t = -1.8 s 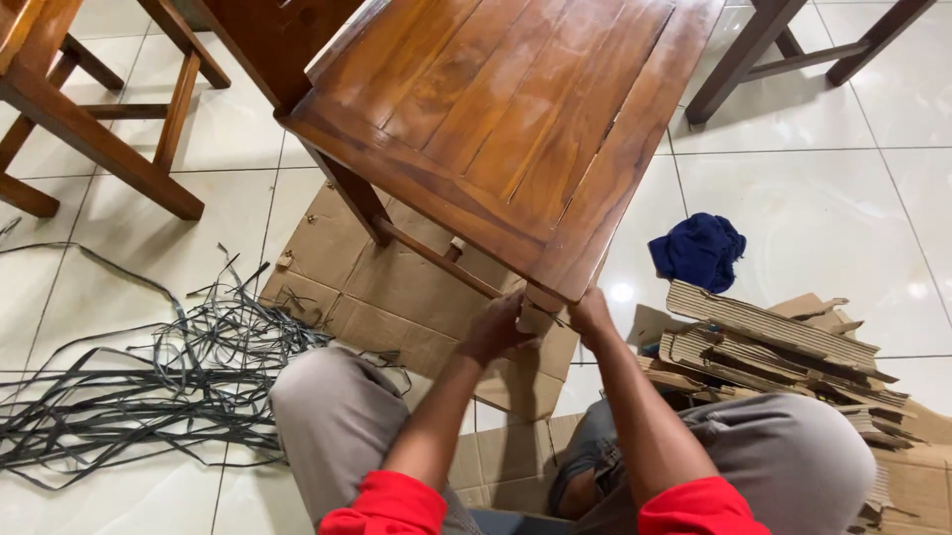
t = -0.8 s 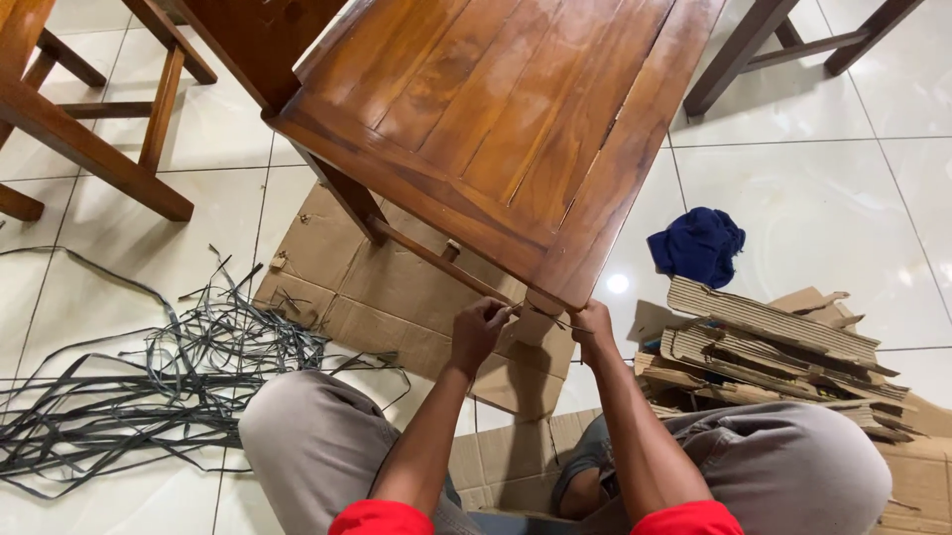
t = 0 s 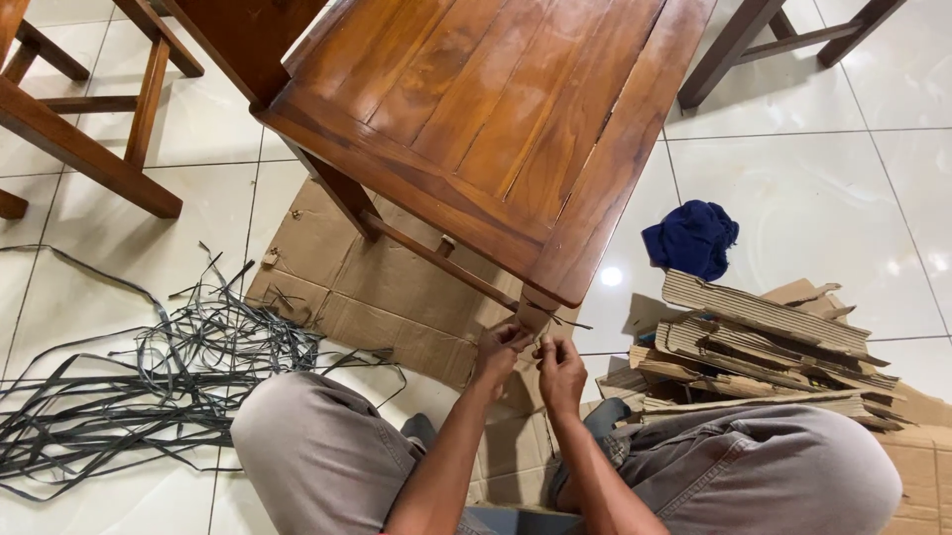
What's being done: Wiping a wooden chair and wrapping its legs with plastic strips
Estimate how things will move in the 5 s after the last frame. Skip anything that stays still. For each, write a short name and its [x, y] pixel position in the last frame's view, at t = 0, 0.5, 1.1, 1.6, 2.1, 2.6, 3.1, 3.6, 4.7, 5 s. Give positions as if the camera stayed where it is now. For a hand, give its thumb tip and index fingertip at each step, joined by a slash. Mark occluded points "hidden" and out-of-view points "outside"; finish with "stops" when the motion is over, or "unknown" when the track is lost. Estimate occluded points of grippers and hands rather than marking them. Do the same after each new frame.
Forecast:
left hand: [533, 337]/[529, 333] [539, 336]/[539, 333] [541, 341]/[536, 338] [531, 344]/[532, 340] [528, 353]/[529, 353] [519, 354]/[529, 349] [520, 353]/[524, 343] [523, 334]/[520, 334] stops
right hand: [549, 338]/[542, 347] [536, 351]/[531, 354] [537, 364]/[536, 357] [535, 338]/[537, 339] [529, 341]/[535, 342] [533, 337]/[534, 345] [528, 341]/[530, 343] [526, 343]/[527, 342] [538, 343]/[535, 338] [533, 343]/[531, 341]

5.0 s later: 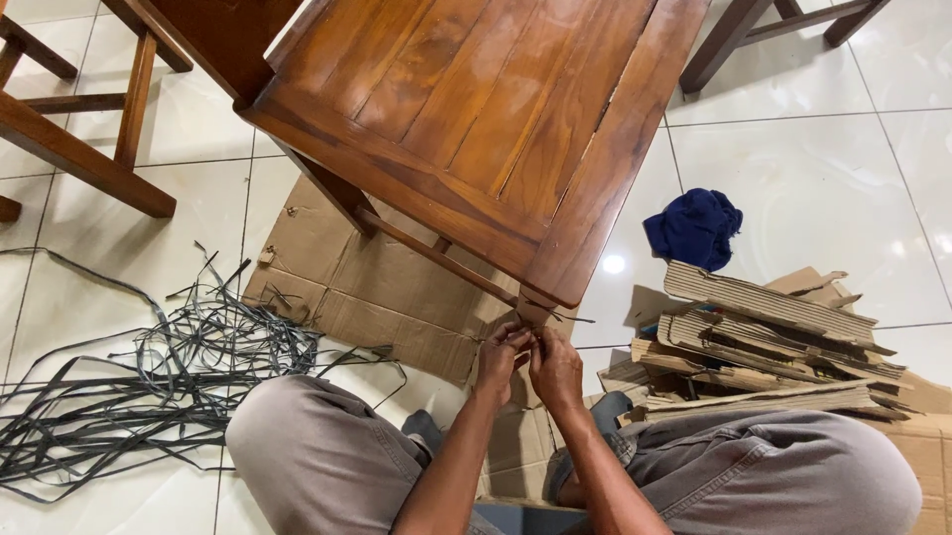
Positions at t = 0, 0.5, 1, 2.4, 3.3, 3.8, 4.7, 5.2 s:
left hand: [525, 332]/[528, 329] [529, 340]/[526, 331] [521, 322]/[518, 322] [538, 336]/[530, 355] [517, 332]/[516, 327] [519, 345]/[523, 340] [533, 325]/[530, 322] [531, 327]/[527, 327]
right hand: [535, 341]/[533, 339] [540, 335]/[540, 333] [562, 324]/[560, 325] [555, 329]/[553, 324] [553, 335]/[548, 323] [542, 340]/[536, 330] stops

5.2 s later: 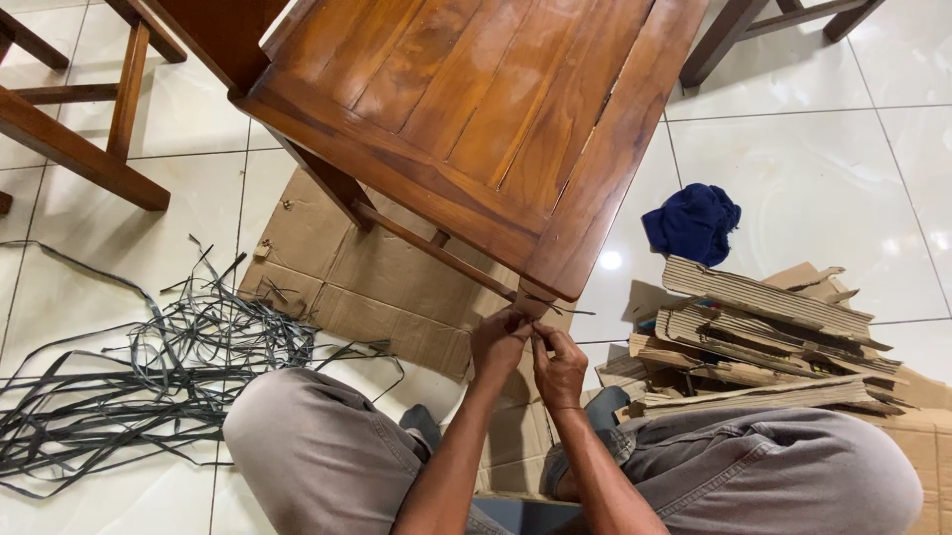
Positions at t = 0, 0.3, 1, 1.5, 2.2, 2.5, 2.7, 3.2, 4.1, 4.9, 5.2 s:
right hand: [536, 333]/[534, 328] [540, 330]/[542, 324] [539, 327]/[537, 324] [537, 329]/[535, 324] [538, 328]/[536, 324] [538, 328]/[537, 324] [542, 326]/[541, 322] [555, 324]/[555, 325] [550, 331]/[550, 337] [535, 339]/[534, 343] [520, 374]/[525, 371]

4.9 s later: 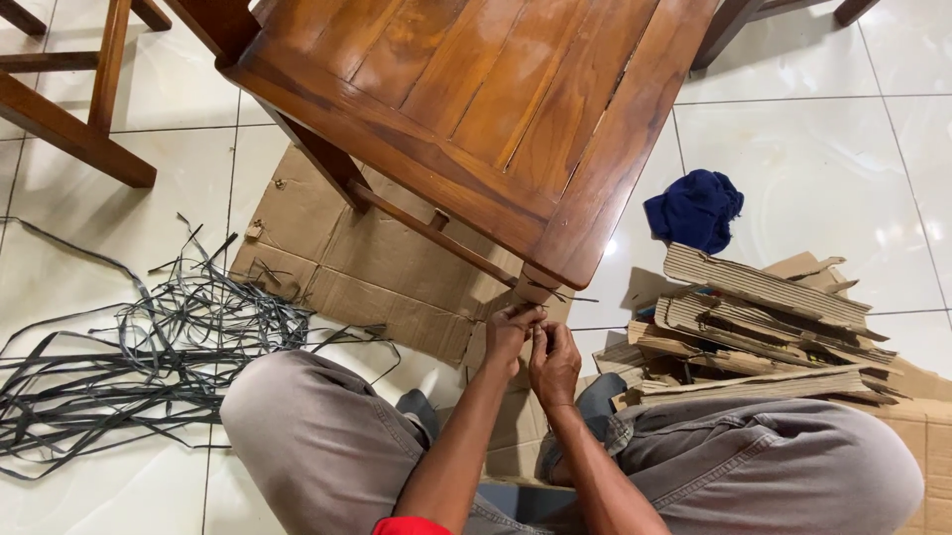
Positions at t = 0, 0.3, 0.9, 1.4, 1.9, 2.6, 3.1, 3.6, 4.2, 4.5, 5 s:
short black plastic strip: hidden hidden [392, 355] [401, 361] [479, 330] [565, 312] [534, 314] [530, 310] [526, 304] [531, 311] [534, 322]
left hand: [546, 311]/[540, 315] [531, 312]/[527, 309] [426, 365]/[408, 354] [422, 372]/[414, 362] [475, 323]/[468, 316] [500, 307]/[490, 302] [518, 296]/[525, 291] [526, 309]/[516, 305] [487, 302]/[490, 300] [512, 313]/[507, 314] [521, 320]/[521, 318]
right hand: [539, 327]/[538, 332] [521, 362]/[527, 360] [476, 378]/[477, 374] [469, 377]/[469, 372] [485, 339]/[480, 343] [614, 340]/[612, 344] [556, 298]/[559, 296] [551, 305]/[552, 298] [557, 307]/[556, 310] [554, 306]/[556, 313] [552, 317]/[554, 322]

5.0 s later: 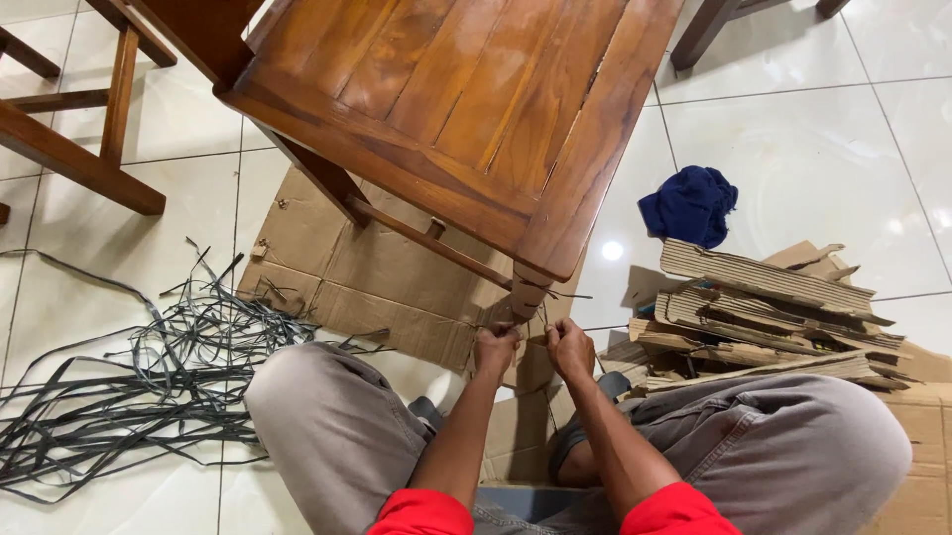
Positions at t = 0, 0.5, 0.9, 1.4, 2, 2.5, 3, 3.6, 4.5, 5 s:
right hand: [549, 329]/[551, 334] [531, 348]/[530, 346] [531, 355]/[532, 350] [525, 330]/[527, 327] [531, 336]/[530, 328] [531, 338]/[530, 332] [531, 329]/[532, 327] [531, 338]/[530, 328] [548, 323]/[547, 320] [552, 316]/[552, 315]

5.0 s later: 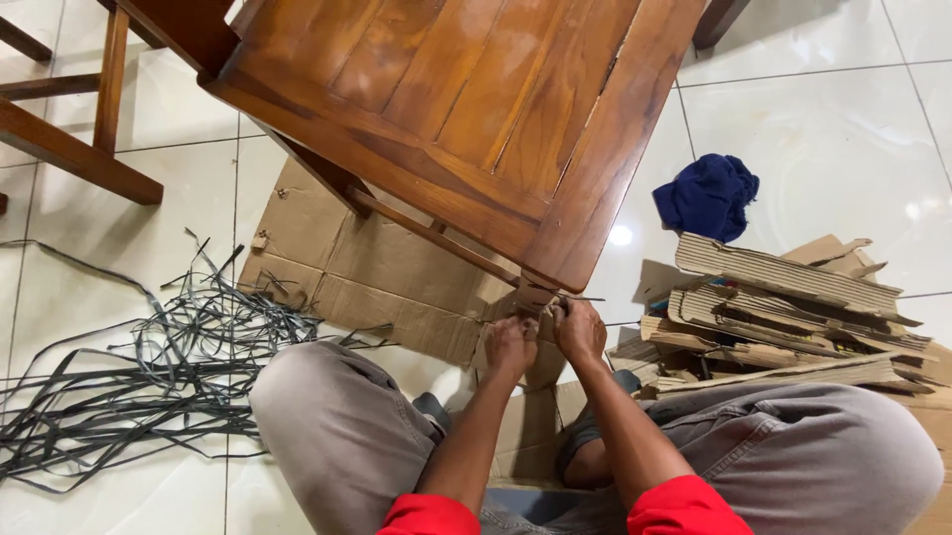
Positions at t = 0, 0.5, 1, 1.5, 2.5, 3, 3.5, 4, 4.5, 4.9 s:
left hand: [534, 325]/[527, 329] [539, 327]/[523, 317] [535, 327]/[526, 331] [540, 328]/[540, 321] [537, 330]/[539, 324] [536, 323]/[530, 324] [538, 319]/[538, 324] [532, 308]/[529, 309] stops
right hand: [557, 309]/[556, 308] [556, 311]/[557, 311] [549, 320]/[551, 322] [538, 327]/[539, 333] [548, 316]/[547, 316] [546, 321]/[540, 312] [547, 322]/[543, 317] [545, 319]/[542, 314] [546, 317]/[550, 305] [542, 314]/[544, 311]

